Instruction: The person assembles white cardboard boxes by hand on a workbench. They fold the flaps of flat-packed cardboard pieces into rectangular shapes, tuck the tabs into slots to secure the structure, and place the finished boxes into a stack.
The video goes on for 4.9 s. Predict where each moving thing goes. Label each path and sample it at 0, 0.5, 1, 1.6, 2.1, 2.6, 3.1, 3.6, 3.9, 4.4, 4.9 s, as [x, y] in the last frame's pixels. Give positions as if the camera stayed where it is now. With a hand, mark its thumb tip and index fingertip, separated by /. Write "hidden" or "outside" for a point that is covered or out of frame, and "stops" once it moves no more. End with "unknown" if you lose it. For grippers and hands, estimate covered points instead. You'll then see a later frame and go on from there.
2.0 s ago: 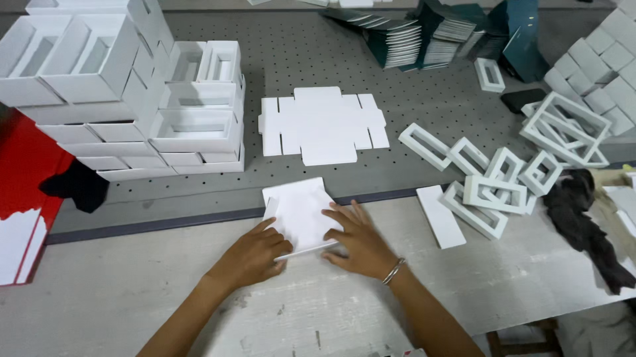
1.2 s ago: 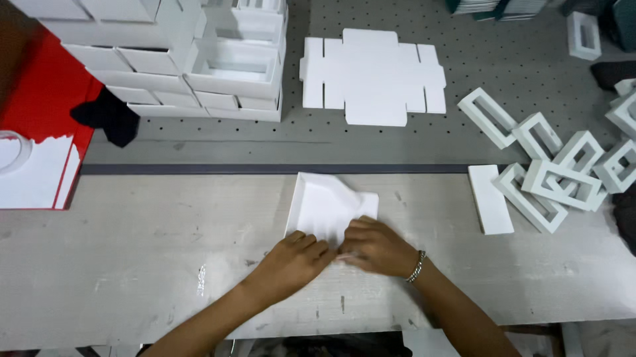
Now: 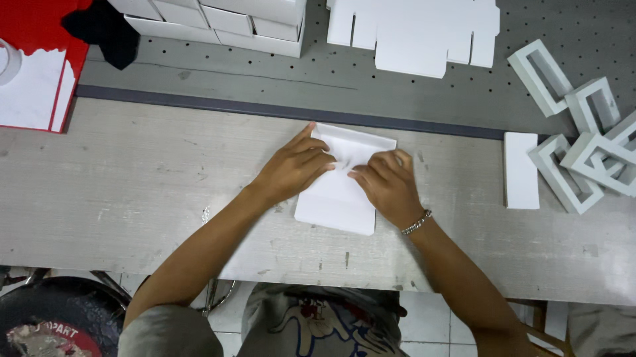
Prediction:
white cardboard box: [345, 177] [342, 174] [340, 173] [342, 171] [347, 158] [350, 150] [349, 147] [348, 143] [345, 168] [343, 189] [344, 185]
left hand: [335, 167]/[336, 161] [331, 165]/[324, 162] [332, 165]/[333, 160] [297, 182]/[333, 168] [304, 179]/[332, 168] [313, 167]/[323, 153] [319, 170]/[323, 163] [319, 166]/[321, 158] [348, 197]/[350, 188] [330, 207]/[338, 215] [334, 206]/[336, 206]
right hand: [351, 172]/[354, 171] [351, 166]/[352, 167] [347, 169]/[350, 168] [362, 242]/[353, 167] [370, 188]/[355, 175] [379, 164]/[383, 140] [367, 171]/[367, 160] [354, 171]/[365, 165] [353, 203]/[363, 189] [363, 216]/[363, 218] [359, 240]/[364, 226]

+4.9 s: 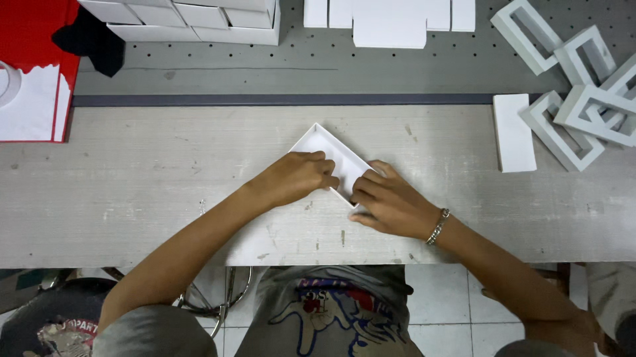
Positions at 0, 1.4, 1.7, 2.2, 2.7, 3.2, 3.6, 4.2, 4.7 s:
white cardboard box: [332, 165] [356, 151] [346, 150] [333, 152] [334, 151] [344, 138] [330, 146] [344, 164] [370, 180]
white rectangular card insert: [514, 133] [514, 133] [514, 133] [514, 133] [514, 133] [514, 133] [514, 133] [539, 143] [494, 153]
left hand: [324, 186]/[326, 186] [321, 170]/[327, 171] [310, 191]/[318, 176] [321, 216]/[318, 193] [319, 209]/[314, 186] [321, 180]/[310, 163] [304, 165]/[301, 152] [313, 182]/[321, 141] [334, 207]/[342, 149]
right hand: [352, 217]/[355, 203] [335, 192]/[340, 183] [330, 191]/[335, 183] [326, 195]/[328, 180] [325, 191]/[328, 178] [330, 180]/[324, 157] [514, 156]/[547, 160] [560, 166]/[569, 165] [547, 171]/[532, 181]

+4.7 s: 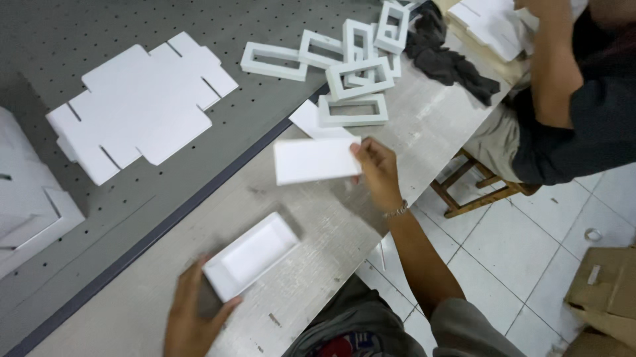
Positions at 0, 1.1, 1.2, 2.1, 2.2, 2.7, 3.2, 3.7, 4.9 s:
white cardboard box: [251, 256] [272, 257] [272, 256] [275, 254] [273, 254] [273, 249] [269, 248] [256, 269] [234, 275]
white rectangular card insert: [317, 161] [269, 251] [269, 252] [268, 255] [269, 254] [278, 243] [276, 237] [254, 268] [233, 273]
white rectangular foam frame: [360, 78] [360, 78] [360, 78] [360, 78] [360, 78] [360, 78] [360, 78] [360, 78] [259, 245]
left hand: [242, 304]/[205, 256] [268, 307]/[235, 259] [267, 308]/[235, 259] [279, 297]/[265, 282] [286, 306]/[273, 275] [315, 306]/[303, 243] [328, 287]/[309, 235] [265, 300]/[228, 249] [237, 302]/[191, 261]
right hand: [353, 148]/[354, 159] [288, 220]/[309, 226] [289, 222]/[308, 228] [284, 229]/[301, 227] [284, 232]/[294, 221] [306, 224]/[295, 213] [306, 228]/[296, 216] [298, 285]/[285, 232] [275, 264]/[263, 215]

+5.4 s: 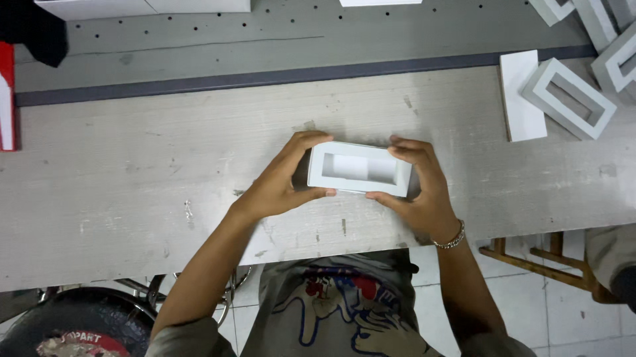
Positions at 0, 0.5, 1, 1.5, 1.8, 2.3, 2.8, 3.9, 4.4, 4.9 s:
white cardboard box: [356, 170] [358, 171] [358, 170] [359, 170] [350, 167] [320, 120] [324, 122] [330, 117] [325, 116] [319, 103]
white rectangular card insert: [356, 168] [356, 170] [357, 171] [361, 171] [350, 169] [322, 126] [322, 125] [329, 121] [325, 118] [318, 106]
white rectangular foam frame: [360, 168] [359, 171] [358, 170] [359, 171] [350, 167] [321, 121] [324, 122] [330, 119] [325, 115] [319, 104]
left hand: [332, 195]/[332, 138] [321, 171]/[337, 153] [323, 182]/[331, 168] [323, 168]/[331, 169] [322, 186]/[345, 162] [309, 128]/[313, 114] [270, 112]/[264, 130] [265, 107]/[259, 148] [254, 132]/[251, 150] [286, 119]/[288, 106]
right hand: [367, 194]/[390, 151] [401, 174]/[388, 147] [385, 186]/[379, 162] [378, 182]/[382, 171] [374, 184]/[369, 167] [339, 122]/[330, 108] [419, 66]/[407, 100] [391, 86]/[381, 85] [383, 106]/[392, 127] [371, 105]/[366, 97]

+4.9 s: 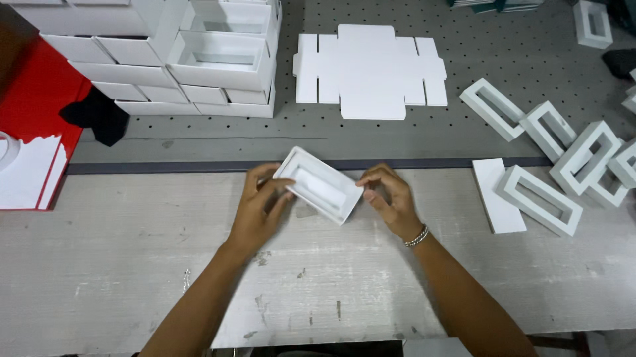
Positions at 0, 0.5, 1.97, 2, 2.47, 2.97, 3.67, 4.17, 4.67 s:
white cardboard box: [318, 185] [325, 191] [306, 177] [309, 179] [310, 181] [333, 159] outside outside outside
white rectangular foam frame: [318, 186] [325, 191] [307, 177] [311, 178] [309, 178] [337, 154] outside hidden hidden
left hand: [290, 197]/[292, 186] [310, 230]/[298, 170] [286, 199]/[268, 162] [278, 193]/[256, 155] [294, 203]/[263, 169] outside/[418, 334] [310, 166]/[284, 182] [309, 162]/[277, 179] [307, 161]/[277, 179]
right hand: [362, 190]/[358, 184] [342, 202]/[361, 153] [339, 207]/[339, 205] [340, 209]/[341, 206] [335, 209]/[344, 185] [348, 189]/[360, 168] outside outside outside

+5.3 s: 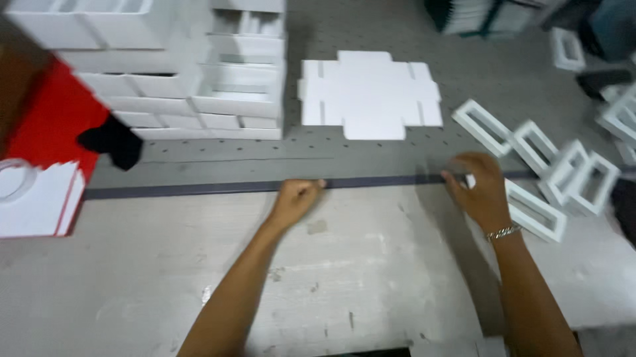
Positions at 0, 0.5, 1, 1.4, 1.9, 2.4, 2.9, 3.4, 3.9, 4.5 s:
flat white die-cut cardboard blank: [370, 94] [370, 94] [369, 94] [362, 156] [348, 220] [348, 215] [347, 215] [347, 226] [347, 219] [345, 218]
left hand: [319, 189]/[311, 204] [324, 186]/[308, 207] [321, 186]/[305, 205] [341, 208]/[336, 174] [320, 265]/[331, 244] [325, 228]/[315, 201] [360, 296]/[349, 225] [328, 265]/[339, 262] [327, 270]/[339, 255] [356, 330]/[351, 260]
right hand: [445, 175]/[452, 162] [468, 144]/[483, 123] [394, 132]/[392, 133] [390, 203]/[389, 203] [398, 259]/[376, 236] [378, 229]/[388, 201] [343, 276]/[346, 224] [387, 273]/[376, 263] [380, 271]/[365, 238] [353, 304]/[360, 253]

